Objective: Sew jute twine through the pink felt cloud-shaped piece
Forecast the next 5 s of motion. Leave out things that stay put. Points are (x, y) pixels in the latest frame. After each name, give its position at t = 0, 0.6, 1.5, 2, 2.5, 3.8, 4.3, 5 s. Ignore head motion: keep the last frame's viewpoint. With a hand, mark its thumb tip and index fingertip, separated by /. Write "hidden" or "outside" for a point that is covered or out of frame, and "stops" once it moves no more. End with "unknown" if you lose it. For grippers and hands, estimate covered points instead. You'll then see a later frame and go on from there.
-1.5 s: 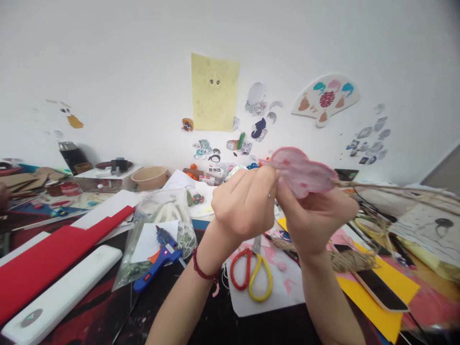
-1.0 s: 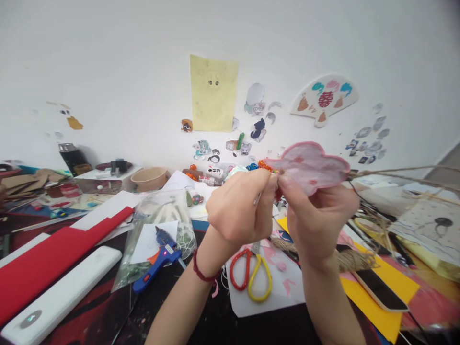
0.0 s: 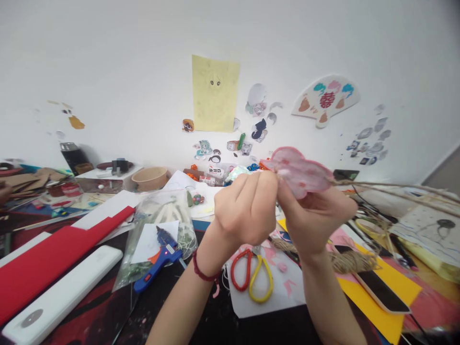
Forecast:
pink felt cloud with twine loop: (300, 172) (292, 172) (318, 166) (318, 170) (315, 172) (316, 171) (324, 169) (320, 173)
thin metal needle: hidden hidden (264, 189) (271, 193) (267, 192) (264, 191) (265, 202) (272, 197)
left hand: (273, 180)/(274, 182) (268, 177)/(270, 185) (277, 174)/(281, 179) (278, 176)/(286, 181) (275, 176)/(279, 181) (278, 176)/(279, 182) (280, 181)/(284, 179) (279, 180)/(284, 179)
right hand: (273, 179)/(276, 184) (267, 181)/(271, 193) (286, 176)/(290, 186) (281, 179)/(286, 192) (279, 180)/(279, 185) (284, 179)/(282, 188) (288, 180)/(289, 196) (287, 181)/(288, 194)

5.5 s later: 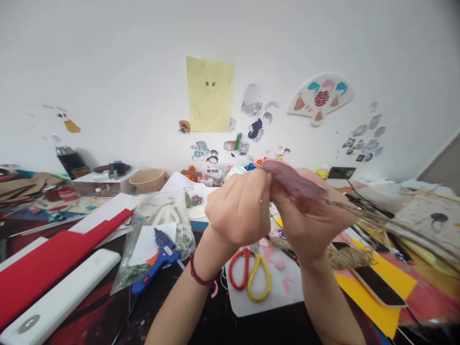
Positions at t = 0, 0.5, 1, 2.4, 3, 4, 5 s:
pink felt cloud with twine loop: (293, 179) (310, 161) (289, 174) (287, 173) (277, 166) (257, 156) (266, 160)
short piece of jute twine: hidden (274, 178) hidden (263, 181) (266, 171) (244, 154) (251, 156)
thin metal needle: (262, 196) (249, 208) hidden (233, 159) (232, 158) hidden hidden
left hand: (264, 179)/(270, 181) (261, 182)/(272, 176) (260, 160)/(261, 171) (255, 156)/(260, 180) (253, 153)/(256, 178) (252, 157)/(248, 176) (254, 153)/(249, 177)
right hand: (267, 183)/(267, 176) (281, 173)/(277, 189) (264, 186)/(269, 191) (276, 178)/(277, 195) (269, 178)/(274, 171) (269, 179)/(269, 175) (262, 177)/(263, 179)

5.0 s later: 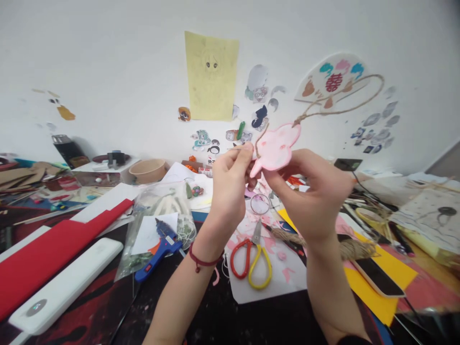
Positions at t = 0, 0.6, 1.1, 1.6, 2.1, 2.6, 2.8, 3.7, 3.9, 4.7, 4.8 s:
pink felt cloud with twine loop: (276, 148) (266, 143) (274, 147) (273, 146) (281, 152) (275, 148) (275, 148) (283, 153) (283, 153) (296, 145) (287, 153)
short piece of jute twine: (258, 143) (248, 143) (254, 143) (254, 143) (264, 147) (256, 143) (256, 143) (264, 145) (263, 145) (281, 151) (279, 157)
left hand: (262, 140)/(255, 167) (257, 138)/(248, 169) (251, 147)/(250, 168) (252, 144)/(249, 168) (265, 135)/(255, 168) (259, 145)/(253, 167) (261, 144)/(253, 169) (268, 138)/(260, 169) (268, 135)/(260, 169) (246, 159)/(245, 173) (243, 186)/(239, 194)
right hand: (270, 167)/(271, 169) (277, 167)/(279, 164) (277, 166)/(272, 170) (268, 170)/(270, 166) (277, 165)/(282, 184) (281, 164)/(281, 173) (269, 171)/(276, 166) (274, 167)/(277, 188) (276, 165)/(278, 191) (286, 161)/(284, 163) (284, 165)/(282, 165)

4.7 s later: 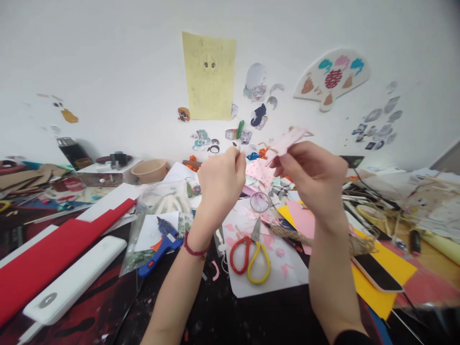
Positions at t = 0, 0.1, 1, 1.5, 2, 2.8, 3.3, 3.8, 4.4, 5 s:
pink felt cloud with twine loop: (287, 144) (279, 152) (235, 222) (234, 225) (234, 227) (235, 232) (235, 233) (235, 233) (235, 235) (233, 230)
short piece of jute twine: (273, 150) (272, 156) (234, 220) (234, 225) (234, 227) (235, 231) (234, 232) (236, 230) stops
left hand: (242, 158)/(241, 172) (241, 185)/(237, 192) (231, 221)/(231, 225) (232, 227)/(231, 226) (230, 228)/(231, 229) (231, 228)/(231, 239) (229, 224)/(233, 240) (234, 234)/(233, 232) (232, 229)/(231, 236) (225, 225)/(225, 235)
right hand: (279, 160)/(277, 162) (277, 163)/(275, 164) (239, 221)/(238, 223) (241, 225)/(236, 226) (239, 229)/(236, 231) (242, 240)/(237, 236) (243, 241)/(237, 238) (239, 236)/(236, 237) (245, 237)/(239, 232) (242, 227)/(240, 226)

